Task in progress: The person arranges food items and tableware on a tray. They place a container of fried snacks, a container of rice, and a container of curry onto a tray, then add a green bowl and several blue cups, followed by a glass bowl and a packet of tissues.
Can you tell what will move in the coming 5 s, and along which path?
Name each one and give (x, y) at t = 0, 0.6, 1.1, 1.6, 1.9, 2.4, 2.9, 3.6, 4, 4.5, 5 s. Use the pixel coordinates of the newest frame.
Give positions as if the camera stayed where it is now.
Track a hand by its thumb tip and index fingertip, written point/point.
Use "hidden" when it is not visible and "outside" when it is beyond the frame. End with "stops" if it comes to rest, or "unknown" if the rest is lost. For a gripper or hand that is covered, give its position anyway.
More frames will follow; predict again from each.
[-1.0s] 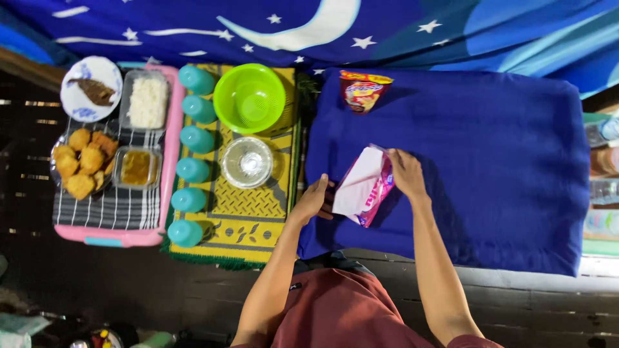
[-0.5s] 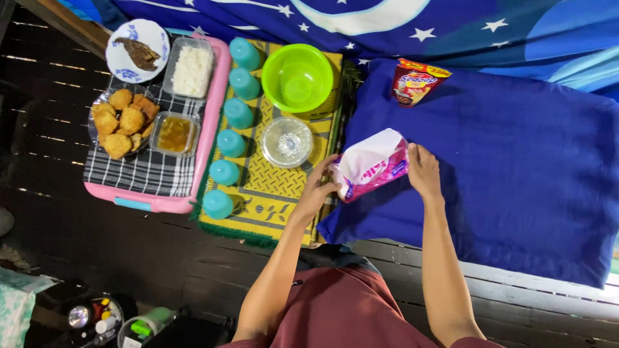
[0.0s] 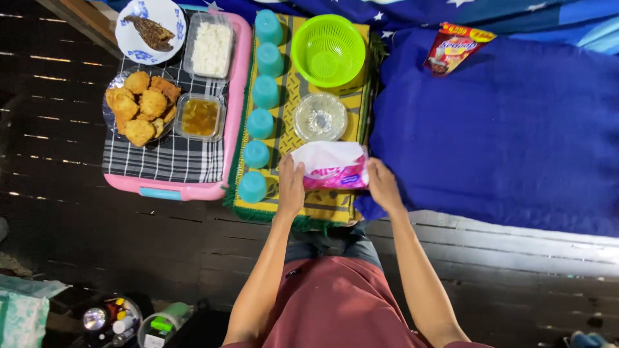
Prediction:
pink and white tissue packet: (330, 166) (310, 192) stops
red Sedaap sauce pouch: (453, 49) (453, 49) (453, 49) (453, 49) (453, 49) (442, 50) (448, 40) (268, 125) (187, 187) (161, 181) (156, 168)
left hand: (300, 165)/(293, 153) (278, 186)/(276, 176) (313, 175)/(299, 153) (389, 107)/(390, 97) (404, 75)/(401, 62) (420, 54)/(415, 52) (417, 48)/(410, 56) (246, 130)/(246, 128) (172, 184)/(172, 181) (150, 181)/(150, 177) (147, 166)/(148, 163)
right hand: (371, 163)/(368, 159) (345, 193)/(347, 180) (374, 179)/(378, 167) (440, 116)/(442, 108) (453, 80)/(464, 68) (453, 56)/(451, 60) (467, 39)/(465, 55) (293, 117)/(298, 123) (215, 179)/(225, 182) (191, 175)/(202, 182) (186, 165)/(191, 166)

